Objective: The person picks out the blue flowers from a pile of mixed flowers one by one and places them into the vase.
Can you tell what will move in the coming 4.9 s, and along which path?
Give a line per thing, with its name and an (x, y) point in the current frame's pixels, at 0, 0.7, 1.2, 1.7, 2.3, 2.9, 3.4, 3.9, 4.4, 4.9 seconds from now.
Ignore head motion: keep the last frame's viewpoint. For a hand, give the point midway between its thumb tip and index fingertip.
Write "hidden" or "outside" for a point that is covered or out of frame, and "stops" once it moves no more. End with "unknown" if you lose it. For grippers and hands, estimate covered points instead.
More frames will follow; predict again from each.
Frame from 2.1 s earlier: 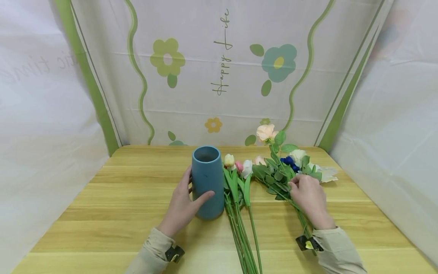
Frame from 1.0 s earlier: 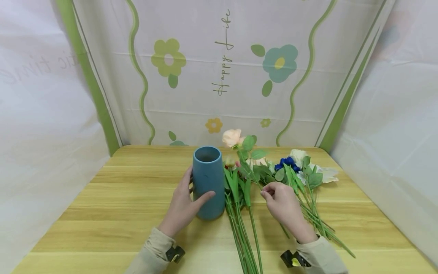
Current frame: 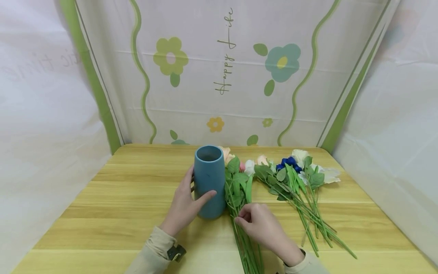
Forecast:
right hand: (235, 224) (236, 224) (235, 222) (237, 220) (250, 209) (276, 194) (298, 197) (303, 201) stops

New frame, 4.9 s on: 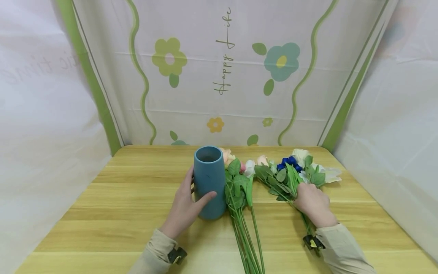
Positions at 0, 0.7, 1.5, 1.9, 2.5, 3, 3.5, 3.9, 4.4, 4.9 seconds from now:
peach rose: (289, 194) (288, 192) (283, 188) (281, 187) (277, 184) (271, 182) (264, 180) (259, 180) (256, 186) (248, 196)
right hand: (303, 202) (305, 202) (297, 199) (294, 198) (285, 195) (280, 194) (270, 196) (263, 196) (258, 199) (250, 209)

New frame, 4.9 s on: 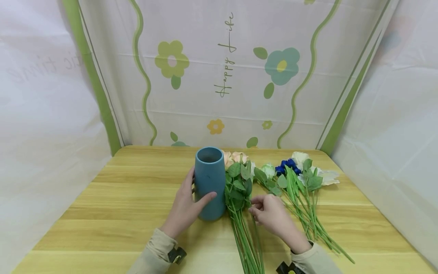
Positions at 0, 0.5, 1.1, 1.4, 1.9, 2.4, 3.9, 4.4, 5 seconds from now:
white rose: (281, 197) (281, 197) (281, 197) (281, 197) (281, 198) (281, 197) (248, 199) stops
right hand: (249, 209) (252, 214) (252, 210) (277, 199) (293, 207) (294, 207) (253, 218) (291, 186) (302, 205)

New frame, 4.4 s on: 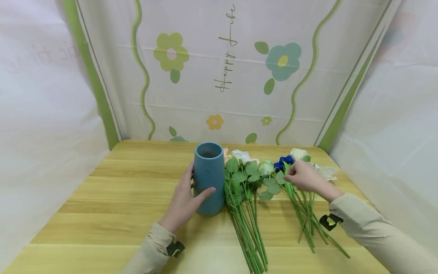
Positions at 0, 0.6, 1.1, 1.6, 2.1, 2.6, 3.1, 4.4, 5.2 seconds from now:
pale green rose: (291, 198) (291, 198) (291, 196) (293, 193) (293, 188) (291, 180) (285, 175) (244, 189) (245, 191)
right hand: (290, 183) (300, 202) (302, 201) (301, 202) (298, 196) (295, 190) (287, 186) (249, 200) (281, 192)

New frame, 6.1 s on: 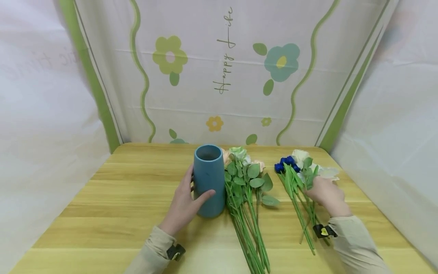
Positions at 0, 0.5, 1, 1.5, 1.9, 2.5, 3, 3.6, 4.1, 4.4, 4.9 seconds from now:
cream white rose: (309, 188) (308, 188) (308, 188) (309, 189) (309, 189) (308, 186) (308, 179) (300, 175) (289, 177) (282, 181) (263, 191)
right hand: (312, 196) (314, 197) (314, 199) (316, 199) (312, 201) (313, 195) (312, 188) (301, 182) (290, 184) (281, 187) (264, 201)

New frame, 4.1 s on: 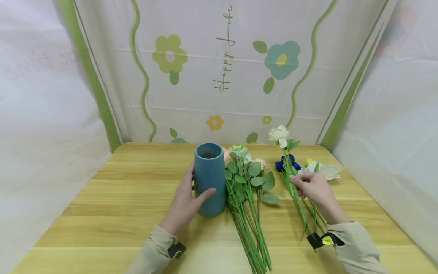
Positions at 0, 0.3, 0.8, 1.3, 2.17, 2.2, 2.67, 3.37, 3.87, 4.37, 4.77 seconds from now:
cream white rose: (290, 175) (283, 178) (264, 189) (260, 195) stops
right hand: (292, 182) (282, 185) (266, 200) (263, 216) (264, 213) (264, 213) (272, 204) (327, 191) (319, 195) (321, 196) (327, 191)

